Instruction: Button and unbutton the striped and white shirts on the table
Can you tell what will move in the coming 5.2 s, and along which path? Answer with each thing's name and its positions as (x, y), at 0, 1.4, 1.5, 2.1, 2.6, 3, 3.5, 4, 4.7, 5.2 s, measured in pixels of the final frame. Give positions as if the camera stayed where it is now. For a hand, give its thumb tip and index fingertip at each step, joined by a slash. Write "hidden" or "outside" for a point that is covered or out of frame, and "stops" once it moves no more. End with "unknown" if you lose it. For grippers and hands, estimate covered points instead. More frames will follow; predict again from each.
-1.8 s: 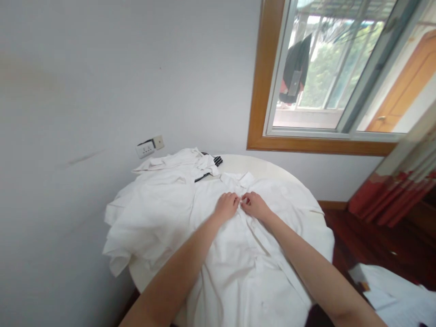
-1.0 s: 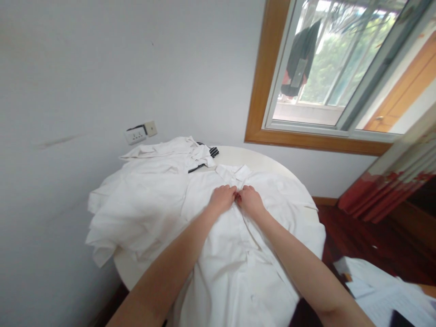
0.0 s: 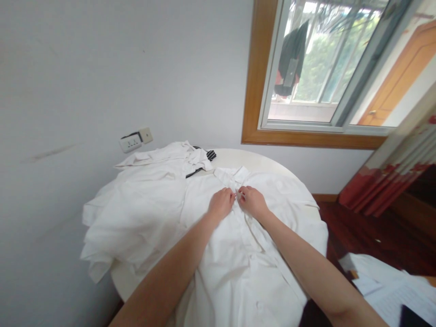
white button-up shirt: (247, 245) (249, 230) stops
left hand: (234, 195)/(232, 199) (229, 180)/(231, 175) (230, 182)/(231, 177) (225, 175)/(224, 173) (228, 181)/(227, 175) (235, 187)/(238, 180) (233, 186)/(236, 182) (233, 183)/(234, 179) (235, 189)/(235, 179) (236, 189)/(236, 181)
right hand: (243, 199)/(240, 194) (240, 179)/(235, 175) (238, 181)/(233, 176) (241, 172)/(239, 172) (240, 180)/(238, 173) (240, 191)/(239, 177) (258, 193)/(260, 184) (244, 205)/(237, 196) (244, 184)/(246, 178) (254, 178)/(257, 173)

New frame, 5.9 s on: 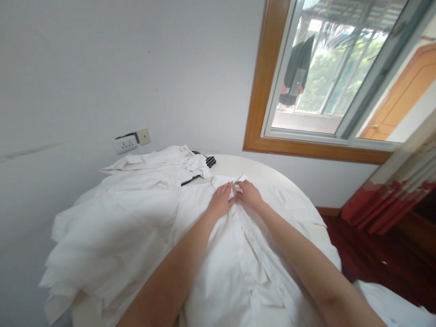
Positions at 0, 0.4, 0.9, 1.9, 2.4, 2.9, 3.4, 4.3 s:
left hand: (234, 197)/(234, 184) (226, 194)/(228, 186) (226, 191)/(227, 189) (226, 189)/(225, 186) (227, 192)/(229, 190) (229, 192)/(232, 191) stops
right hand: (240, 192)/(236, 184) (236, 191)/(233, 188) (237, 191)/(233, 188) (242, 185)/(243, 181) (236, 190)/(234, 189) (237, 192)/(235, 195) (238, 192)/(236, 193) (237, 191)/(235, 191)

